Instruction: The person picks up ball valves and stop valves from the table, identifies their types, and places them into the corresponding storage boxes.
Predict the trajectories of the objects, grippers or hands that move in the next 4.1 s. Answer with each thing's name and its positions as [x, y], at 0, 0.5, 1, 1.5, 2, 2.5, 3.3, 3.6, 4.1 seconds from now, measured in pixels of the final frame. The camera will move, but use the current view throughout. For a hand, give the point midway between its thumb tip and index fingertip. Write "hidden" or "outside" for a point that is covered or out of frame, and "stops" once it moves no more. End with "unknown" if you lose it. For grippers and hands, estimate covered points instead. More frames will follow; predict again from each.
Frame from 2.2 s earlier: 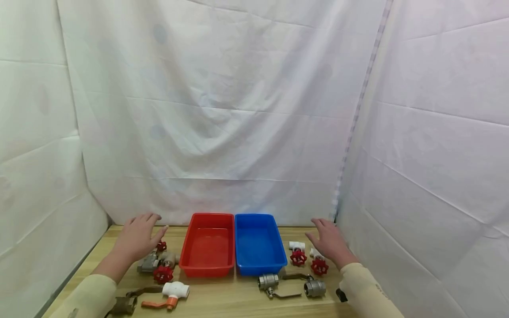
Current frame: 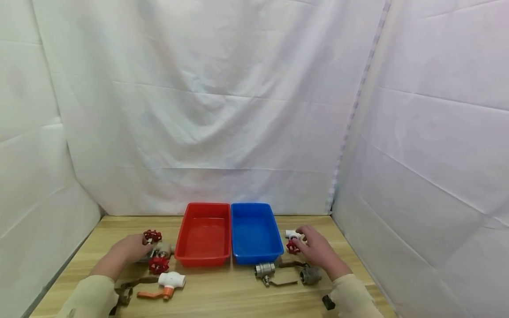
silver metal stop valve with red handwheel: [149, 245] [150, 244] [150, 244] [150, 244] [149, 244] [147, 242] [155, 227] [161, 222] [170, 216]

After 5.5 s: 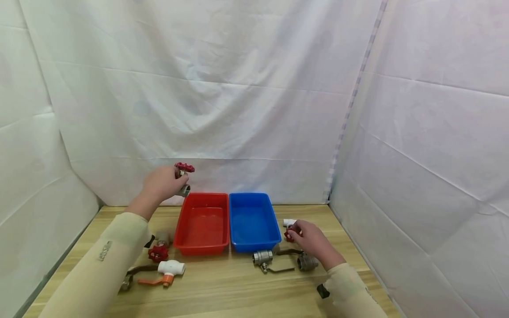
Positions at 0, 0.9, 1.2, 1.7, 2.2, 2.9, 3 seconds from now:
silver metal stop valve with red handwheel: [183, 178] [195, 180] [198, 184] [200, 191] [200, 195] [203, 198] [203, 198]
left hand: [180, 183] [194, 185] [197, 188] [199, 195] [200, 199] stops

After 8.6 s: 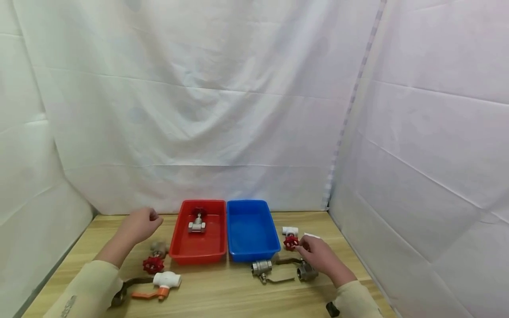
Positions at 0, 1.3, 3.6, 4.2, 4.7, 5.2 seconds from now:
beige plastic stop valve with red handwheel: [156, 258] [156, 258] [159, 254] [154, 245] [152, 235] [154, 232]
left hand: [156, 225] [151, 247] [154, 262] [151, 252] [148, 245] [149, 240]

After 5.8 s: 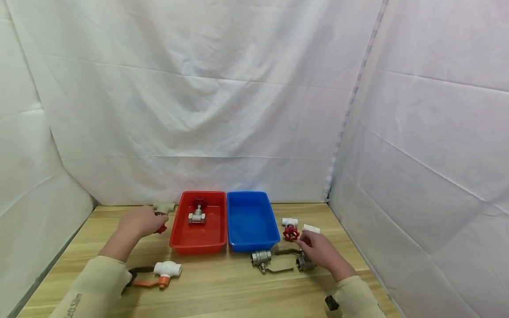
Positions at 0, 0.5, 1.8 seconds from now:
beige plastic stop valve with red handwheel: [162, 216] [172, 211] [204, 208]
left hand: [156, 226] [168, 221] [201, 219]

